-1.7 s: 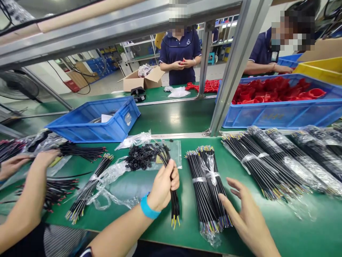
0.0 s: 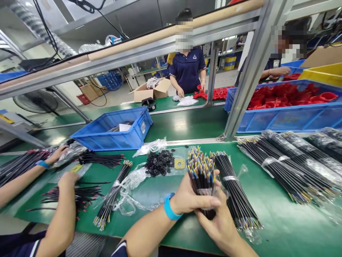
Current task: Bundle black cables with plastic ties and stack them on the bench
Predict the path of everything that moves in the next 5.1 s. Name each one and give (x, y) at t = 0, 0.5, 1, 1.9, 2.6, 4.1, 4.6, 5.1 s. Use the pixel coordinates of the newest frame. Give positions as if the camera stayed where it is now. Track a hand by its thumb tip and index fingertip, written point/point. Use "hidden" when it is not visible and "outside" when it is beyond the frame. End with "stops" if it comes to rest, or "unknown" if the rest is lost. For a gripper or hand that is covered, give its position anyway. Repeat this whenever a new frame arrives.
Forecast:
tied black cable bundle: (235, 189) (235, 189) (235, 189) (235, 189) (235, 189) (245, 190) (242, 174) (243, 173)
tied black cable bundle: (203, 182) (195, 191) (205, 203) (202, 182) (198, 180) (221, 225) stops
tied black cable bundle: (274, 168) (274, 168) (264, 170) (290, 173) (283, 180) (280, 198) stops
tied black cable bundle: (287, 163) (287, 163) (287, 163) (287, 163) (287, 163) (287, 163) (276, 153) (308, 161)
left hand: (219, 204)/(214, 171) (201, 175)/(192, 162) (203, 165)/(198, 166) (217, 178)/(208, 154) (217, 180)/(205, 165) (258, 170)/(248, 170) (274, 176)/(257, 155) (276, 175)/(254, 157)
right hand: (197, 204)/(207, 179) (231, 185)/(232, 170) (252, 169)/(258, 159) (272, 161)/(280, 157) (266, 167)/(279, 163) (244, 199)/(242, 175) (258, 147)/(266, 142) (290, 146)/(290, 142)

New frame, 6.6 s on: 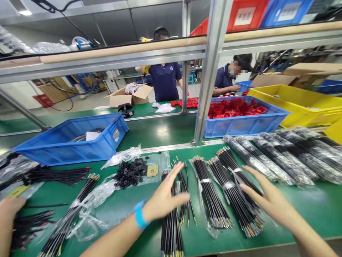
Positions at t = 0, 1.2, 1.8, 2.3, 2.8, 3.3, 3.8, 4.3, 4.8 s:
tied black cable bundle: (239, 173) (239, 173) (239, 173) (239, 173) (239, 173) (239, 173) (239, 173) (243, 175) (258, 161)
plastic-wrapped cable bundle: (250, 158) (250, 158) (250, 158) (249, 154) (260, 155) (312, 156) (262, 157) (230, 159) (230, 159)
left hand: (191, 203)/(183, 168) outside/(200, 212) outside/(183, 248) unknown
right hand: (243, 186)/(243, 169) (249, 227)/(252, 215) (254, 182)/(258, 179) (238, 152)/(249, 151) unknown

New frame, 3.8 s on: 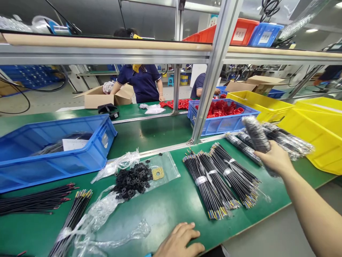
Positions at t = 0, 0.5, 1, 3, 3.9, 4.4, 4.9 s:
tied black cable bundle: (236, 165) (237, 164) (251, 150) hidden hidden hidden hidden
plastic-wrapped cable bundle: (262, 145) (241, 156) stops
crumpled clear plastic strip: (102, 214) (102, 214) (102, 214) (102, 214) (97, 187) (74, 152) (127, 166)
left hand: outside/(201, 247) (201, 255)/(202, 247) outside/(202, 248) (126, 242)/(98, 213) (104, 168)/(86, 187) (59, 128)/(44, 156) unknown
right hand: (254, 150)/(263, 147) (228, 158)/(233, 157) (239, 150)/(241, 149) outside/(145, 242) (135, 222)/(136, 214) (131, 193)/(134, 180) (130, 160)/(134, 152)

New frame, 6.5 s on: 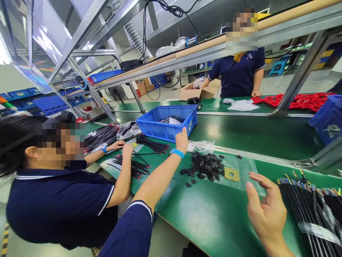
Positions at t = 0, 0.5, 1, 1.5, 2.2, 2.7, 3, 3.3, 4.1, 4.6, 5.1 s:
small bunch of loose black cables: hidden hidden hidden (319, 210) (301, 205) (297, 212) (305, 210) (320, 205) (262, 172) stops
tied black cable bundle: (313, 225) (313, 225) (322, 232) (270, 213) (238, 221) (236, 223) (235, 222) (235, 222) (227, 201) (233, 208) (221, 197)
left hand: (187, 125)/(189, 137) (197, 145)/(192, 137) (296, 221)/(276, 198) (294, 206)/(273, 199) (252, 208)/(245, 207) (251, 208)/(245, 210) (252, 208)/(244, 209) (249, 207)/(246, 205) (230, 187)/(239, 181) (235, 196)/(242, 192) (224, 185)/(230, 179)
right hand: (250, 184)/(251, 176) (257, 196)/(257, 185) (311, 233)/(335, 218) (319, 225)/(323, 215) (303, 215)/(316, 216) (292, 206)/(301, 210) unknown

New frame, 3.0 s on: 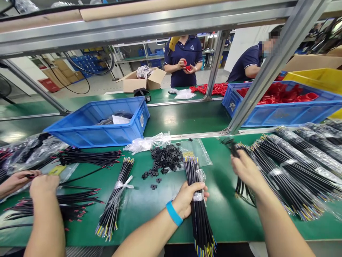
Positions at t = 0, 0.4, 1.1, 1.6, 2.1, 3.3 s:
small bunch of loose black cables: (232, 164) (238, 160) (207, 149) stops
tied black cable bundle: (199, 202) (198, 202) (189, 190) (195, 192) (185, 189) (183, 190)
left hand: (207, 183)/(202, 185) (205, 183)/(202, 181) (190, 177)/(194, 165) (195, 180)/(198, 173) (184, 177)/(188, 167) (175, 173)/(177, 166)

